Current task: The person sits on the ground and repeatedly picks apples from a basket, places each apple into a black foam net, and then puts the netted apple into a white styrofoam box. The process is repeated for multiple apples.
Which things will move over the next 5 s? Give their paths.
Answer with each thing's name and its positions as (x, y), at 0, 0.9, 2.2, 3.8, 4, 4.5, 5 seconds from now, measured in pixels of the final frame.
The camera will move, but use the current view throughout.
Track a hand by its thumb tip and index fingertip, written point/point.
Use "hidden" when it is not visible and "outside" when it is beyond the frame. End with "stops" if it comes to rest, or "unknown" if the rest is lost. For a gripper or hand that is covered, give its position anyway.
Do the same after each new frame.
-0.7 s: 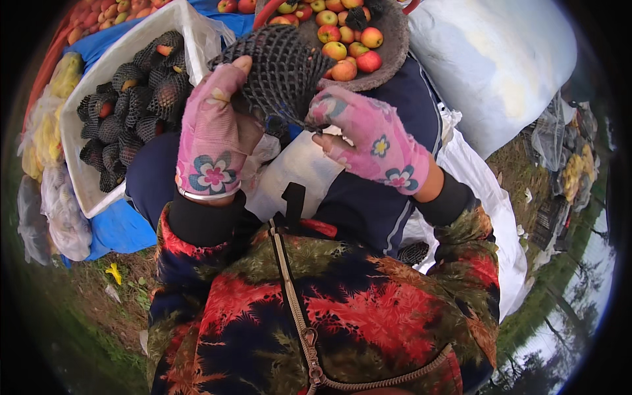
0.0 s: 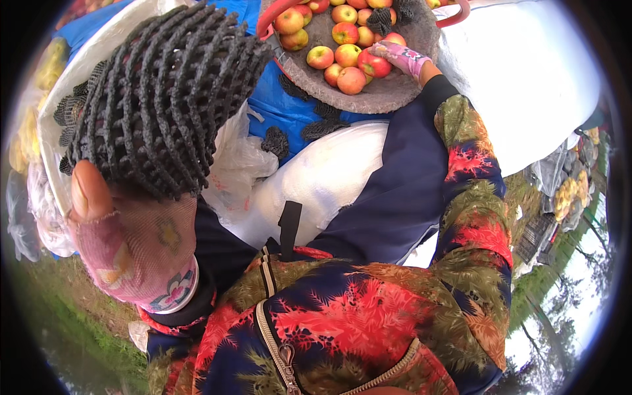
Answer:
black foam net: (168, 101) (187, 104) (196, 106) (341, 167) (321, 154) (74, 139) (38, 155)
yellow-red apple: hidden hidden hidden (387, 161) (353, 163) (77, 140) hidden
red apple: (373, 63) (304, 58) stops
left hand: (69, 182)/(101, 110) (88, 178)/(119, 102) (123, 162)/(142, 98) (318, 275)/(398, 157) (323, 275)/(366, 117) (80, 138)/(59, 129) (50, 151)/(40, 132)
right hand: (368, 53)/(368, 45) (368, 64)/(372, 53) (364, 87)/(354, 68) (417, 146)/(357, 96) (414, 116)/(437, 64) (290, 139)/(285, 125) (288, 102)/(296, 96)

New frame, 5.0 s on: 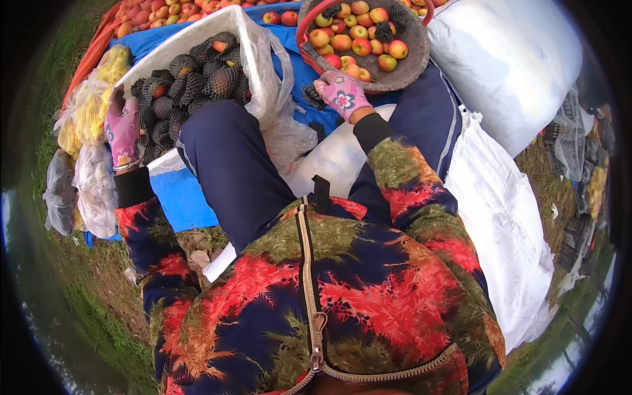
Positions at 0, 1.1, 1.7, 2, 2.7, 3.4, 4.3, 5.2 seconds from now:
black foam net: (315, 95) (349, 77) (361, 86) (348, 81) (265, 49) (265, 55) stops
yellow apple with red blush: (351, 72) (351, 72) (351, 72) (351, 72) (341, 76) hidden (359, 41) (350, 60)
left hand: (132, 97)/(124, 85) (344, 65)/(337, 67) (352, 121)/(352, 106) (323, 86)/(327, 93) (180, 64)/(225, 39) (192, 68)/(227, 48) (195, 74)/(225, 57) (200, 81)/(224, 60)
right hand: (316, 84)/(323, 83) (355, 106)/(361, 91) (357, 99)/(361, 94) (348, 123)/(351, 115) (343, 84)/(340, 70) (367, 70)/(371, 69) (369, 31)/(358, 41) (356, 53)/(350, 64)

